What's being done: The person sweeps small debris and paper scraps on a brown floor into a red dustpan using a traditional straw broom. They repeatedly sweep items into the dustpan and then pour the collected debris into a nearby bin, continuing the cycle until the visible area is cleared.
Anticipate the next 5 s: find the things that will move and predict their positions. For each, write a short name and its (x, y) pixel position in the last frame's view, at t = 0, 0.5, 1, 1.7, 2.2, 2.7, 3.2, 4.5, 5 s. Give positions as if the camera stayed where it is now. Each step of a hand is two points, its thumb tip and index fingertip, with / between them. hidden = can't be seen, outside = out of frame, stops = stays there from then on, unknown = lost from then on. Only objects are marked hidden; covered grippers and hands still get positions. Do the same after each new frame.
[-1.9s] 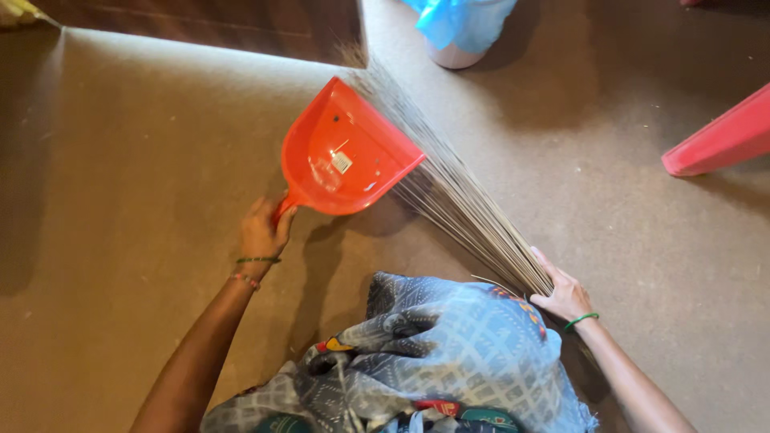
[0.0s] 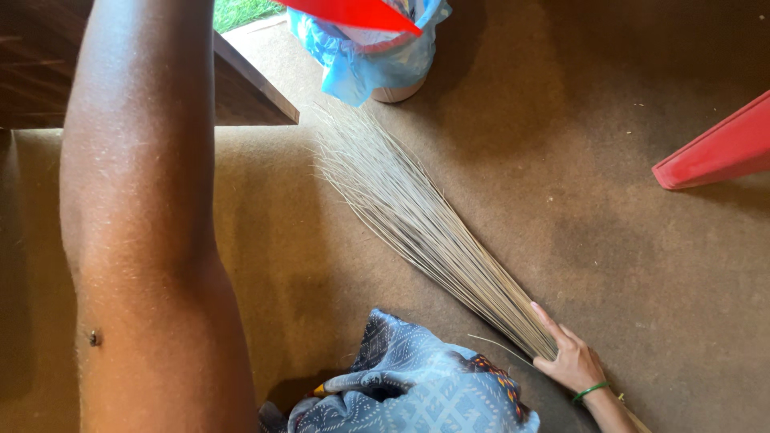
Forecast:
red plastic dustpan: hidden hidden (304, 8) (218, 221) (110, 345) outside outside outside outside
straw broom: (431, 229) (430, 227) (432, 224) (386, 269) (273, 262) (208, 260) (94, 297) (16, 391) (22, 393)
right hand: (540, 359)/(538, 301) (543, 361)/(540, 302) (545, 360)/(543, 302) (508, 373)/(500, 327) (447, 356)/(420, 318) (370, 270)/(317, 239) (246, 256)/(165, 250) (145, 324)/(68, 327) (137, 304)/(65, 311)

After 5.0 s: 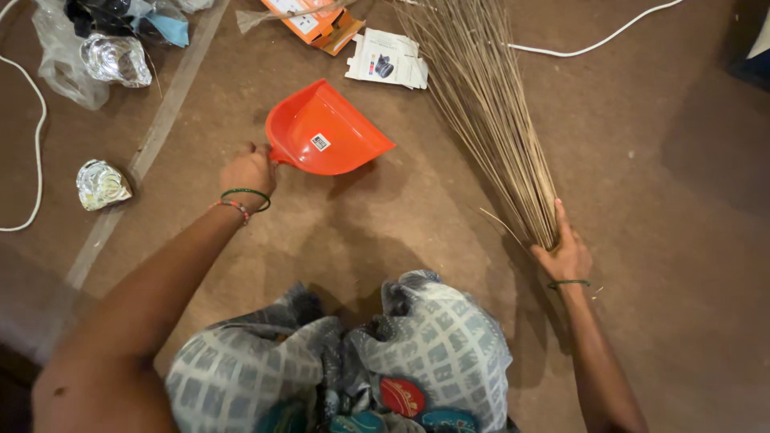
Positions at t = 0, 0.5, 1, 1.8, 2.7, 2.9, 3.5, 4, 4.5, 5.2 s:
red plastic dustpan: (325, 132) (333, 128) (327, 113) (326, 111) (333, 108) stops
straw broom: (493, 118) (495, 118) (492, 120) (454, 155) (466, 152) (501, 137) (443, 149) (461, 134) (487, 146) (488, 145)
flattened white cardboard box: (387, 60) (387, 60) (387, 60) (364, 69) (353, 81) (353, 84) (341, 91) (332, 103) stops
left hand: (274, 165)/(267, 151) (289, 164)/(282, 152) (291, 154)/(282, 138) (290, 145)/(280, 131) (291, 146)/(285, 128) stops
right hand: (535, 250)/(562, 200) (536, 262)/(567, 212) (511, 273)/(548, 227) (492, 319)/(519, 276) (508, 320)/(537, 274) (522, 304)/(559, 260) (497, 316)/(520, 267) (504, 293)/(527, 245) (529, 314)/(559, 266) (524, 310)/(556, 266)

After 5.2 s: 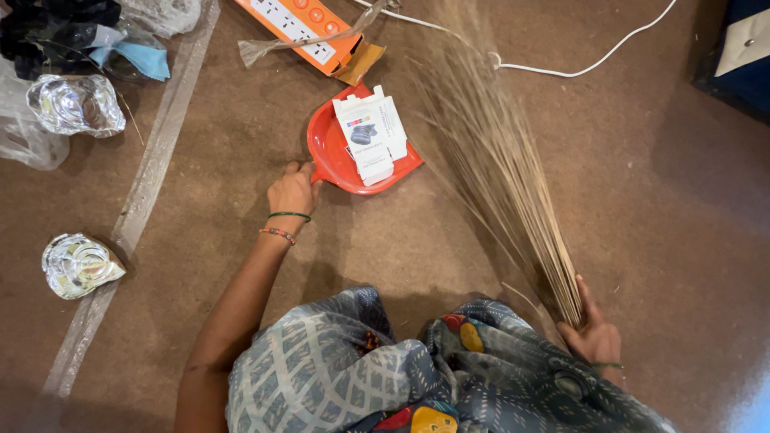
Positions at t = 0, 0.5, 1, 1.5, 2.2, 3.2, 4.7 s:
straw broom: (505, 168) (476, 180) (471, 165) (501, 153) (501, 151) (459, 167) (466, 173)
right hand: (557, 324)/(584, 278) (549, 336)/(568, 287) (537, 318)/(554, 268) (542, 310)/(569, 263) (547, 307)/(573, 262) (526, 318)/(544, 268) (528, 321)/(549, 272)

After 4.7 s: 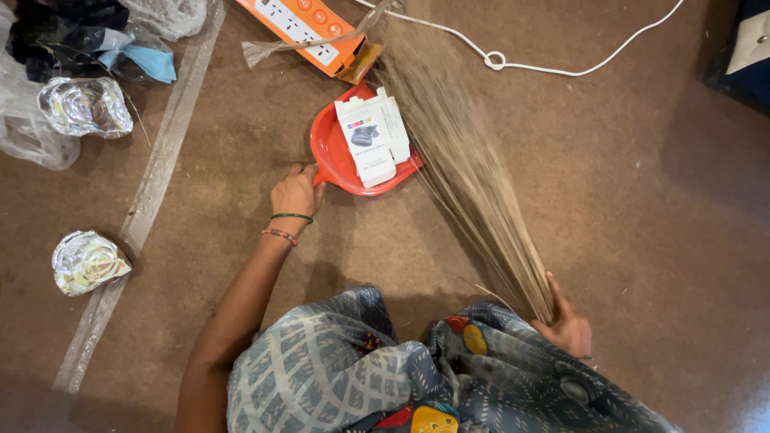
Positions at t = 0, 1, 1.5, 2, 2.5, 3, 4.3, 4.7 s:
straw broom: (469, 174) (509, 158) (492, 167) (469, 175) (493, 162) (513, 157) (506, 166) (468, 173)
right hand: (532, 322)/(553, 274) (545, 315)/(572, 269) (542, 321)/(569, 273) (540, 327)/(561, 279) (541, 312)/(563, 266) (553, 313)/(580, 268) (552, 325)/(580, 277) (543, 330)/(564, 281)

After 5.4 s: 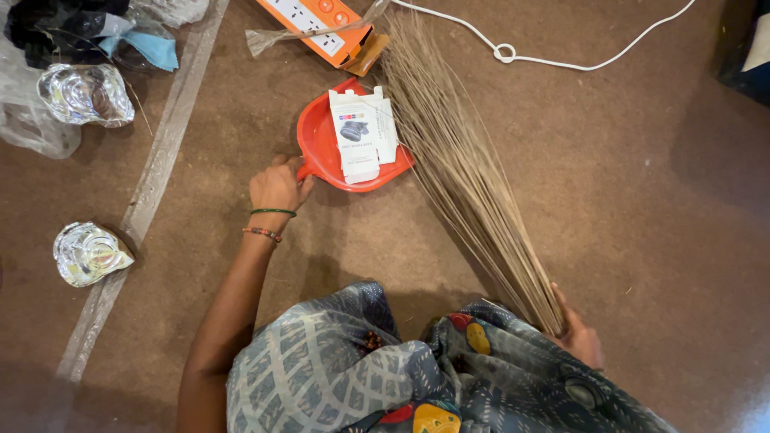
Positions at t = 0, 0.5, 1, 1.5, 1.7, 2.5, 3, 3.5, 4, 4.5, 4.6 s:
straw broom: (469, 174) (496, 170) (520, 170) (501, 169) (514, 151) (499, 167) (515, 171) (476, 178) (488, 174) (518, 166) (509, 163)
right hand: (536, 333)/(559, 284) (547, 328)/(569, 279) (564, 327)/(591, 280) (565, 329)/(589, 282) (559, 306)/(585, 261) (557, 322)/(576, 277) (568, 328)/(592, 283) (551, 332)/(568, 286) (547, 330)/(562, 282) (564, 325)/(589, 280) (557, 321)/(580, 277)

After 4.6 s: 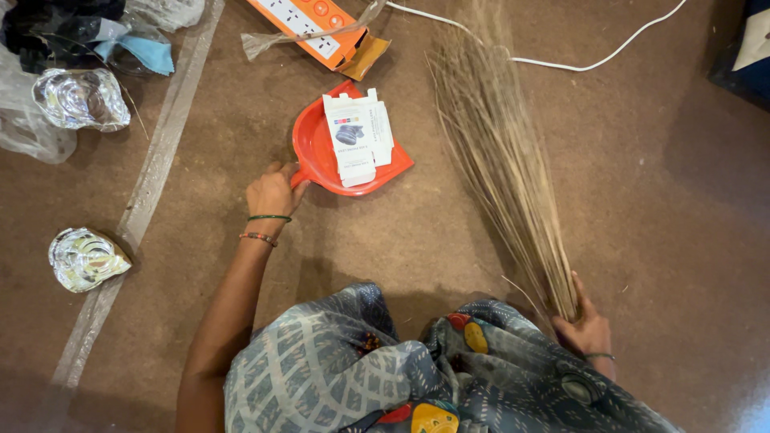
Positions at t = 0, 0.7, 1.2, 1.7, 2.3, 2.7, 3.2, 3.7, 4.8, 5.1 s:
red plastic dustpan: (346, 143) (347, 142) (348, 140) (347, 141) (347, 143) (347, 143) (348, 144) (348, 144) (371, 137) (389, 129)
straw broom: (505, 162) (504, 157) (487, 176) (459, 173) (482, 174) (498, 176) (470, 178) (487, 175) (523, 167) (528, 170)
flattened white cardboard box: (357, 136) (357, 136) (357, 136) (357, 136) (357, 136) (357, 136) (357, 136) (357, 136) (381, 128) (399, 122)
left hand: (308, 183)/(297, 167) (308, 183)/(297, 167) (308, 183)/(297, 166) (308, 183)/(296, 167) (309, 184)/(297, 167) (308, 186)/(297, 168) (309, 184)/(297, 167) (308, 185)/(297, 168) (321, 179)/(310, 159) (336, 168)/(328, 146)
right hand: (555, 320)/(577, 275) (552, 315)/(573, 268) (554, 333)/(574, 286) (533, 326)/(552, 280) (541, 327)/(562, 279) (550, 329)/(574, 282) (537, 332)/(557, 287) (541, 329)/(562, 281) (539, 328)/(571, 288) (533, 328)/(570, 290)

